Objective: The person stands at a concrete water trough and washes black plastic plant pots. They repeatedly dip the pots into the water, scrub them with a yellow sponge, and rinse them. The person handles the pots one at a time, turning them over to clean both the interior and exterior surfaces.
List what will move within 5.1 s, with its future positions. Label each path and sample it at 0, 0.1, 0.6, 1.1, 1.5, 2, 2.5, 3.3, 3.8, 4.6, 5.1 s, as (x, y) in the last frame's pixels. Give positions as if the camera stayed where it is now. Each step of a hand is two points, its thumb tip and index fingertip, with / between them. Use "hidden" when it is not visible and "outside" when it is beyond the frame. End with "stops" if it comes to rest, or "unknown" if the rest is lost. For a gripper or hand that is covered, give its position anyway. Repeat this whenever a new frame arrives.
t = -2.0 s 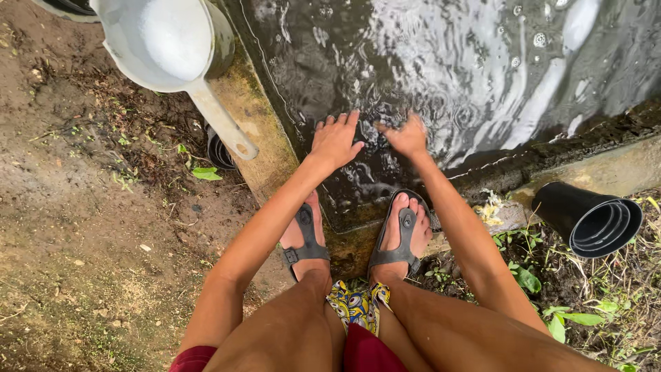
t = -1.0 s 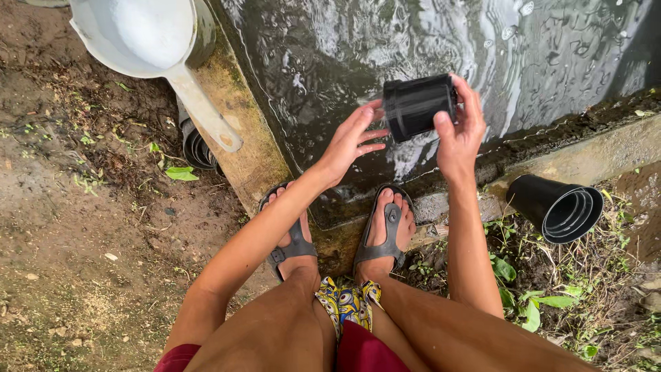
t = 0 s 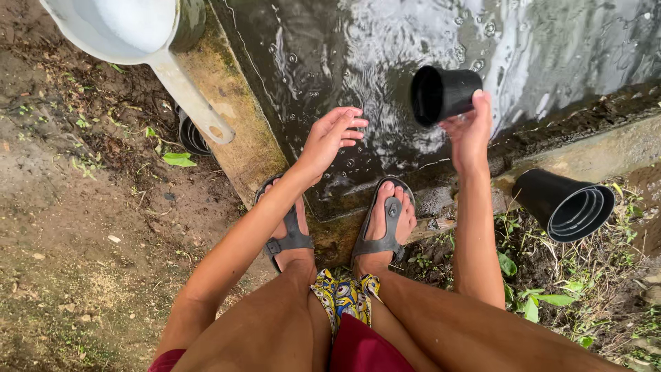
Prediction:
black plastic plant pot: (446, 95) (458, 89) (427, 81) (371, 152) (372, 166) (361, 155) (357, 155) (342, 143) (387, 131) (595, 228) (561, 195)
left hand: (348, 113)/(360, 113) (345, 115)/(357, 114) (358, 142)/(344, 110) (361, 170)/(354, 108) (354, 181)/(360, 126) (355, 171)/(348, 116) (341, 163)/(348, 130) (341, 155)/(316, 121) (356, 178)/(337, 122) (318, 155)/(318, 127) (299, 161)/(295, 140)
right hand: (482, 94)/(470, 89) (478, 92)/(482, 87) (453, 90)/(458, 78) (399, 139)/(373, 133) (387, 157)/(376, 153) (419, 147)/(400, 121) (361, 191)/(349, 164) (336, 170)/(332, 137) (399, 158)/(394, 151) (557, 249)/(560, 244) (512, 221)/(535, 220)

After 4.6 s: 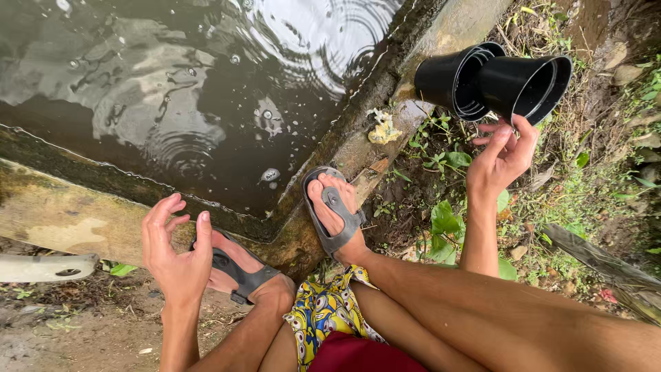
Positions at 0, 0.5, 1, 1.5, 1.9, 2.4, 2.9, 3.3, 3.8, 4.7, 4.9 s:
black plastic plant pot: (523, 88) (490, 25) stops
black plastic plant pot: (32, 324) (32, 324) (32, 324) (95, 265) (82, 287) outside (73, 325) (182, 180) (192, 73) (111, 68) (157, 99)
left hand: (204, 215)/(178, 196) (198, 227)/(176, 215) (148, 255)/(138, 258) (176, 210)/(162, 216) (156, 228)/(151, 232) (117, 267)/(108, 260) (162, 230)/(144, 223) (222, 145)/(218, 138) (219, 79)/(218, 84) (130, 53)/(119, 39) (185, 75)/(191, 84)
right hand: (506, 126)/(509, 118) (440, 133)/(459, 120) (289, 195)/(283, 191) (285, 186)/(285, 178) (289, 173)/(289, 166) (286, 172)/(286, 164) (252, 186)/(237, 156) (253, 123)/(246, 108) (256, 65)/(261, 68) (207, 16)/(207, 7) (241, 51)/(246, 52)

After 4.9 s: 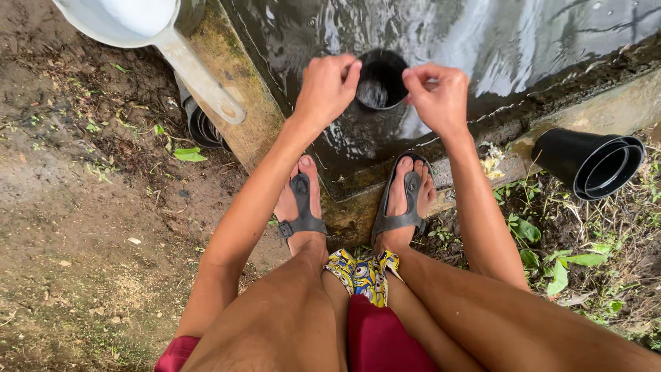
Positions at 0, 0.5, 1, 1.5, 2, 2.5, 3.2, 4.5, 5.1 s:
black plastic plant pot: (380, 80) (362, 100) (395, 30) (356, 105) (366, 114) (360, 134) (327, 169) (335, 175) (352, 190)
worn yellow sponge: (492, 164) (492, 164) (492, 164) (474, 175) (479, 162) (421, 155) (416, 166) (382, 185) (363, 173)
left hand: (358, 65)/(352, 74) (343, 89)/(339, 89) (356, 54)/(360, 46) (340, 119)/(335, 86) (356, 151)/(341, 92) (360, 162)/(330, 104) (324, 178)/(309, 138) (327, 177)/(331, 143) (354, 220)/(347, 159)
right hand: (408, 76)/(406, 78) (383, 92)/(387, 99) (413, 47)/(425, 44) (469, 181)/(483, 155) (470, 153)/(482, 157) (414, 143)/(420, 129) (403, 166)/(404, 148) (369, 184)/(367, 154) (386, 176)/(373, 163)

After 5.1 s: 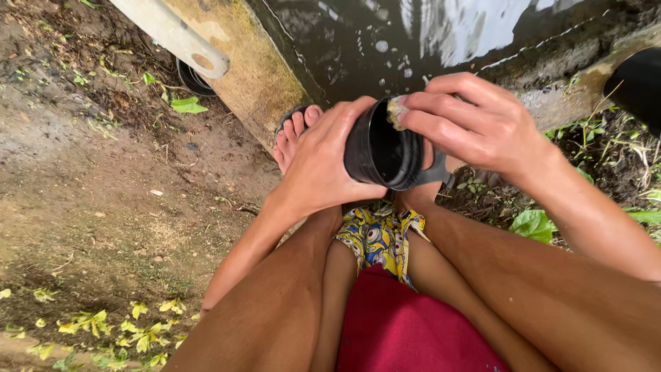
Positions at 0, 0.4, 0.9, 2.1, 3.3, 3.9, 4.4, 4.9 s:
black plastic plant pot: (382, 144) (381, 143) (396, 192) (404, 209) (373, 147) (363, 143) (371, 137) (358, 131)
worn yellow sponge: (398, 113) (425, 137) (390, 154) (392, 169) (435, 165) (408, 181) (413, 178) (416, 95)
left hand: (384, 182)/(373, 104) (387, 192)/(379, 119) (372, 233)/(405, 173) (375, 249)/(414, 197) (372, 144)/(377, 128) (367, 138)/(370, 141) (369, 134)/(377, 134) (375, 162)/(336, 96)
right hand: (428, 126)/(409, 111) (435, 142)/(418, 120) (422, 158)/(395, 148) (421, 177)/(411, 175) (418, 174)/(439, 137) (392, 194)/(401, 146) (400, 188)/(415, 166) (422, 117)/(454, 122)

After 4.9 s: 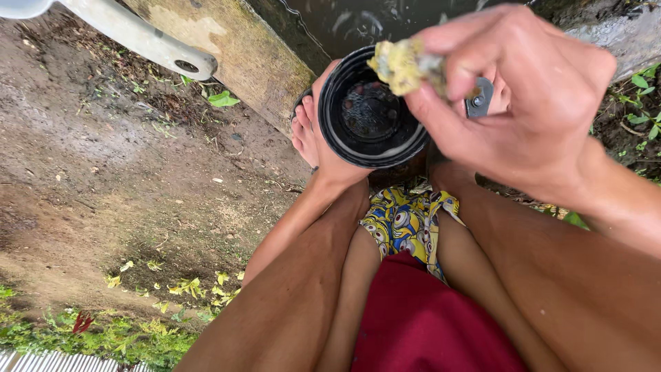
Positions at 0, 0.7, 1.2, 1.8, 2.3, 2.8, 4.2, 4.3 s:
black plastic plant pot: (374, 107) (383, 120) (393, 112) (392, 114) (388, 93) (379, 100) (386, 110) (385, 111)
worn yellow sponge: (407, 65) (345, 157) (392, 54) (382, 61) (445, 41) (423, 130) (349, 116) (352, 95)
left hand: (399, 138)/(343, 72) (412, 159)/(389, 91) (412, 141)/(361, 66) (409, 130)/(361, 64) (387, 106)/(364, 56) (376, 104)/(358, 67) (412, 143)/(369, 70) (411, 143)/(364, 67)
right hand: (420, 90)/(457, 92) (369, 146)/(382, 149) (418, 66)/(443, 76) (405, 74)/(435, 83) (443, 76)/(476, 74) (415, 143)/(439, 127) (372, 111)/(408, 119) (378, 94)/(410, 106)

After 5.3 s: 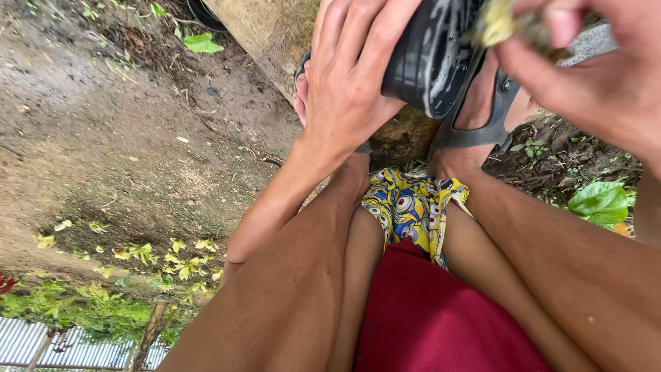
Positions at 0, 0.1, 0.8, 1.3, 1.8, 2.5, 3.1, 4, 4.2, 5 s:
black plastic plant pot: (426, 50) (431, 51) (443, 81) (431, 57) (405, 63) (407, 75) (424, 103) (470, 94) (457, 36) (443, 23)
worn yellow sponge: (501, 23) (494, 15) (464, 33) (458, 105) (463, 112) (411, 93) (405, 74) (482, 46) outside outside
left hand: (415, 66)/outside (414, 75)/outside (433, 123)/(429, 15) (416, 81)/(425, 13) (404, 68)/(408, 61) (417, 146)/(401, 18) (417, 161)/(410, 30) (473, 157)/(463, 32) (458, 86)/outside (450, 78)/outside
right hand: (503, 51)/(546, 47) (508, 40)/(543, 43) (489, 42)/(512, 51) (441, 118)/(485, 90) (437, 118)/(470, 108) (445, 89)/(467, 93) (441, 68)/(482, 75) (484, 66)/(527, 54) (493, 11)/outside outside

